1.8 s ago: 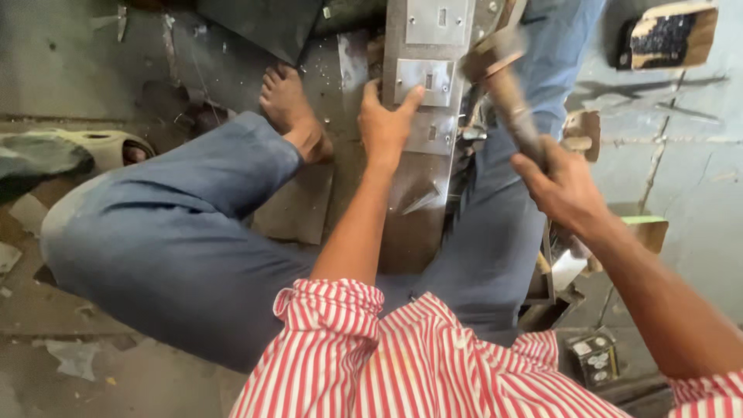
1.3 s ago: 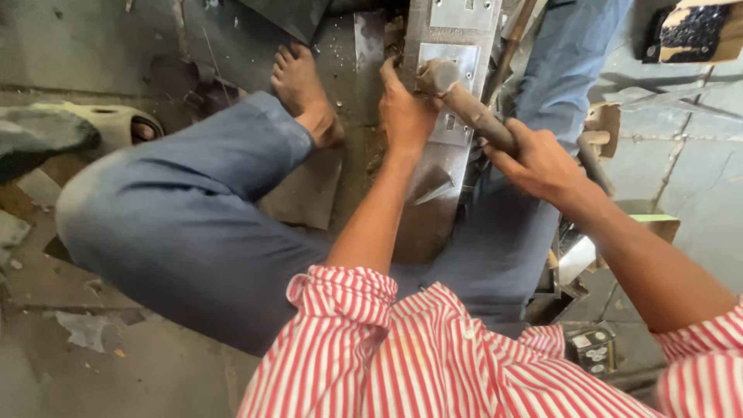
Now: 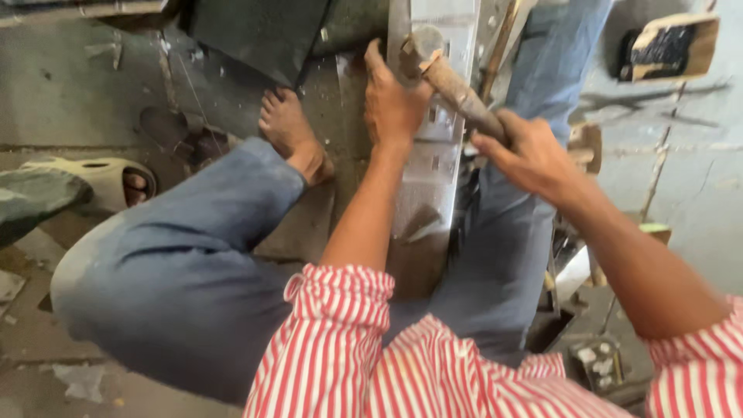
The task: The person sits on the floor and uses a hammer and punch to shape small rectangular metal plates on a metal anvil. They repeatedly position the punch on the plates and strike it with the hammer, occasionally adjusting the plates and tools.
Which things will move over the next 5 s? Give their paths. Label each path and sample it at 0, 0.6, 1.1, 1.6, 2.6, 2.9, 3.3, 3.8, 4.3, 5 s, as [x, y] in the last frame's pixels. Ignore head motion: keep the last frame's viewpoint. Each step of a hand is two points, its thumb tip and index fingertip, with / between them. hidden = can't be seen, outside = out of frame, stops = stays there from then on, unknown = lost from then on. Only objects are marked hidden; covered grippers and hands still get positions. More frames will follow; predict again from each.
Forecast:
wooden-handled hammer: [461, 95] [528, 49] [501, 53] [532, 109] [547, 100] stops
flat slotted metal plate: [431, 163] [431, 163] [431, 163] [431, 163] [431, 163] [431, 163] [426, 180] [454, 189] [436, 245] hidden
flat slotted metal plate: [435, 118] [435, 118] [435, 118] [435, 118] [435, 118] [427, 141] [365, 158] [391, 192] hidden hidden
flat slotted metal plate: [447, 44] [456, 56] [456, 56] [456, 56] [433, 73] [366, 120] hidden hidden hidden hidden
flat slotted metal plate: hidden outside [450, 3] outside [388, 75] [342, 94] hidden hidden hidden hidden
left hand: [442, 63]/[375, 35] [440, 7]/[396, 1] [464, 13]/outside outside [367, 72]/[385, 65] [360, 103]/[363, 85] [349, 128]/[364, 116] [362, 164]/[395, 165] [419, 200]/[457, 208] [433, 177]/[429, 164]
right hand: [483, 133]/[495, 128] [539, 94]/[548, 94] [503, 78]/[513, 81] [524, 125]/[535, 124] [472, 108]/[462, 76] [430, 165]/[450, 117] [442, 188]/[456, 160] [438, 213]/[458, 198] [426, 295]/[447, 230] [566, 236]/[588, 220]

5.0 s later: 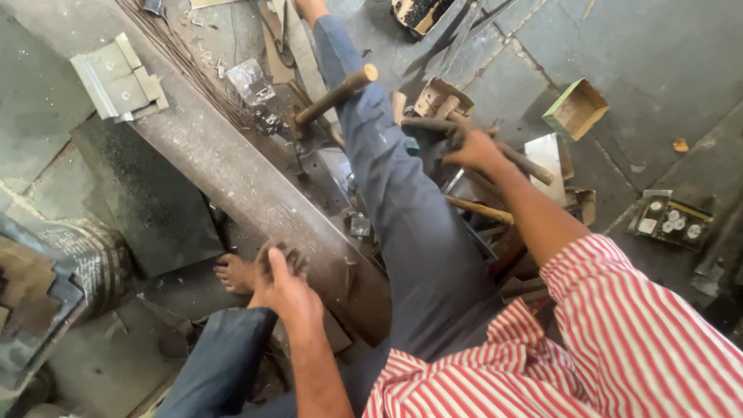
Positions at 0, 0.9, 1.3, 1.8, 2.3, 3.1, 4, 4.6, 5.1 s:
bent metal bracket: [114, 77] [121, 106] [165, 135] [231, 196] [229, 207] stops
bent metal bracket: hidden [151, 121] [190, 133] [166, 166] stops
small steel block: hidden hidden hidden hidden hidden [251, 211] [321, 271] [280, 268] [243, 266]
left hand: [273, 250]/[268, 242] [121, 134]/[110, 136] [160, 154]/[165, 159] [227, 213]/[231, 216] [285, 279]/[284, 282] [241, 210]/[249, 195] [330, 275]/[314, 277] [311, 254]/[295, 263] [296, 242]/[247, 220]
right hand: [443, 159]/[449, 130] [437, 160]/[429, 149] [433, 166]/[434, 155] [368, 123]/[369, 113] [338, 238]/[338, 232] [268, 151]/[270, 146] [309, 140]/[296, 128] [365, 230]/[370, 218] [310, 206]/[313, 188]

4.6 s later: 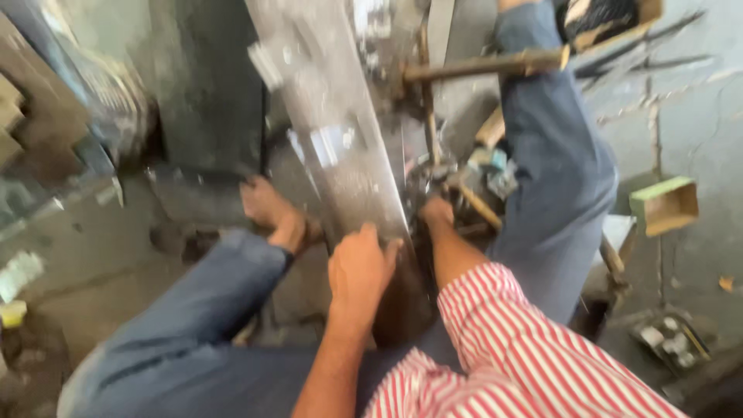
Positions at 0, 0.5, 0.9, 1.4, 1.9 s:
small steel block: [356, 238] [324, 219] [296, 203] [300, 196] [301, 190]
left hand: [400, 244]/[377, 243] [419, 240]/[395, 199] [313, 190]/[316, 189] [315, 185]/[314, 189] [317, 182]/[312, 186]
right hand: [418, 221]/[426, 212] [435, 202]/[440, 181] [423, 269]/[398, 256] [477, 154]/[480, 147] [477, 133]/[477, 133]

